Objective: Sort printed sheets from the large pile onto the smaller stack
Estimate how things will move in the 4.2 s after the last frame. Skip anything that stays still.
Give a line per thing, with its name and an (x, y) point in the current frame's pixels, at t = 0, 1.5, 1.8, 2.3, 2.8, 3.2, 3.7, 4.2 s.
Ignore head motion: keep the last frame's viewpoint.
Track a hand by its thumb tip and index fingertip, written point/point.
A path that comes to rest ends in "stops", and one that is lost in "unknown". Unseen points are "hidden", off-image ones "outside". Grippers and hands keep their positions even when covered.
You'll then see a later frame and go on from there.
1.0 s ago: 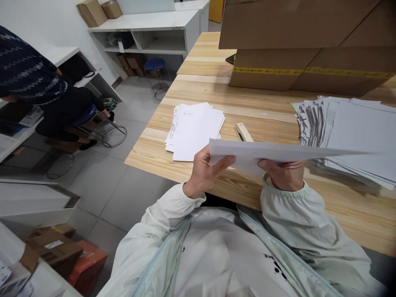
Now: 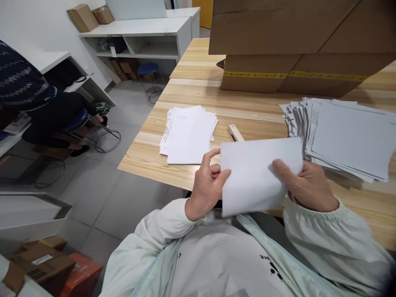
blank-faced white paper set: (260, 174) (264, 186) (255, 177) (287, 156) (326, 131) stops
blank-faced white paper set: (189, 136) (189, 136) (189, 136) (189, 136) (189, 136) (189, 132) (183, 129) (186, 130)
left hand: (231, 171)/(224, 153) (243, 167)/(248, 162) (229, 178)/(233, 176) (208, 160)/(212, 156) (196, 157)/(196, 156) (191, 157)/(193, 160) (200, 144)/(190, 141) (197, 145)/(190, 142)

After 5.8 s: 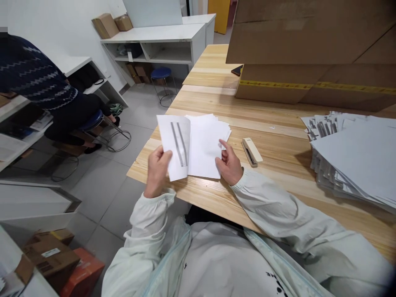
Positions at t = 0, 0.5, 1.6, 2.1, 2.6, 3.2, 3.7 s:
blank-faced white paper set: (176, 147) (201, 150) (244, 183) (267, 184) (284, 209) (284, 202) (266, 198)
left hand: (172, 153)/(173, 154) (214, 159)/(207, 166) (226, 178)/(223, 171) (231, 181)/(212, 150) (260, 204)/(268, 199) (256, 196)/(267, 191) (243, 186)/(253, 181)
right hand: (215, 159)/(217, 141) (220, 148)/(212, 159) (245, 177)/(249, 176) (283, 178)/(279, 177) (299, 186)/(295, 190) (268, 149)/(271, 154) (241, 132)/(243, 134)

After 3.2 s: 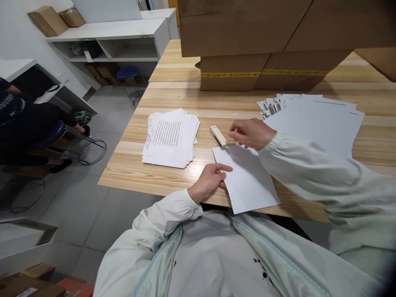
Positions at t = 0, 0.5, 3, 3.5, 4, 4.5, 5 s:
blank-faced white paper set: (246, 177) (234, 177) (313, 132) (323, 129) (307, 130) stops
left hand: (226, 178)/(234, 171) (214, 171)/(222, 165) (304, 113)/(273, 111) (334, 116)/(302, 103) (183, 164)/(178, 151) (180, 160)/(178, 153) (170, 149)/(172, 148)
right hand: (229, 135)/(232, 138) (206, 123)/(209, 125) (381, 119)/(342, 117) unknown

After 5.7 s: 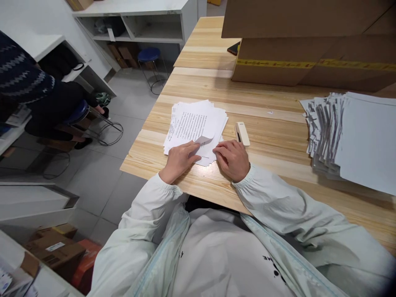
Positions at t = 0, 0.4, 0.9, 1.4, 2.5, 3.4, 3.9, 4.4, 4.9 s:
paper set with dense printed paragraph: (191, 129) (192, 129) (195, 128) (201, 147) (228, 174) (241, 172) (271, 171) (290, 176) (266, 193)
left hand: (199, 157)/(201, 146) (198, 152)/(200, 149) (189, 144)/(192, 147) (206, 177)/(209, 176) (199, 159)/(211, 156) (218, 167)/(226, 166) (244, 174)/(238, 168) (251, 183)/(235, 151) (246, 188)/(251, 180)
right hand: (216, 152)/(213, 152) (213, 153)/(208, 148) (218, 147)/(211, 143) unknown

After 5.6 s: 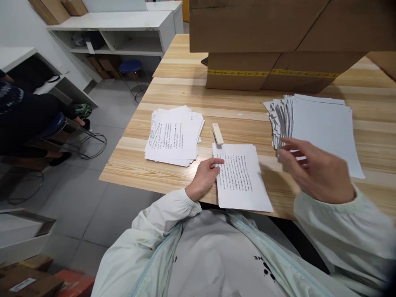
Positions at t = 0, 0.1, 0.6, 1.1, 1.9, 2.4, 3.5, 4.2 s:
paper set with dense printed paragraph: (239, 176) (238, 175) (234, 176) (234, 175) (233, 179) (228, 182) (317, 132) (317, 132)
left hand: (219, 170)/(224, 163) (219, 170)/(222, 162) (218, 167)/(205, 150) (220, 167)/(218, 149) (214, 167)/(211, 154) (210, 172)/(204, 161) (193, 159)/(189, 149) (179, 150)/(175, 157)
right hand: (279, 151)/(277, 139) (279, 143)/(275, 136) (258, 164)/(255, 156) (258, 154)/(256, 149) (206, 115)/(204, 119) (215, 118)/(216, 106) unknown

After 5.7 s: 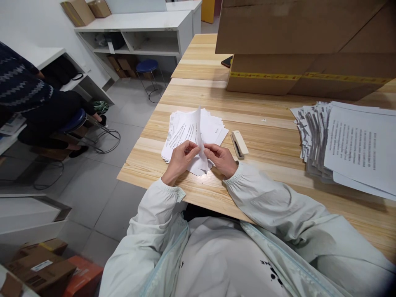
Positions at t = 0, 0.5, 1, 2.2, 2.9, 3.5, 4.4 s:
paper set with short printed lines: (187, 135) (191, 133) (180, 132) (247, 176) (257, 173) (270, 187) (282, 183)
left hand: (200, 148)/(199, 151) (204, 151)/(197, 146) (175, 143)/(173, 148) (210, 184)/(188, 145) (226, 174)/(241, 165) (275, 194)/(255, 183) (276, 189)/(254, 170)
right hand: (203, 150)/(199, 147) (200, 154)/(202, 141) (206, 150)/(211, 132) (270, 198)/(257, 190) (266, 178)/(265, 178) (273, 190)/(284, 188) (281, 188)/(295, 189)

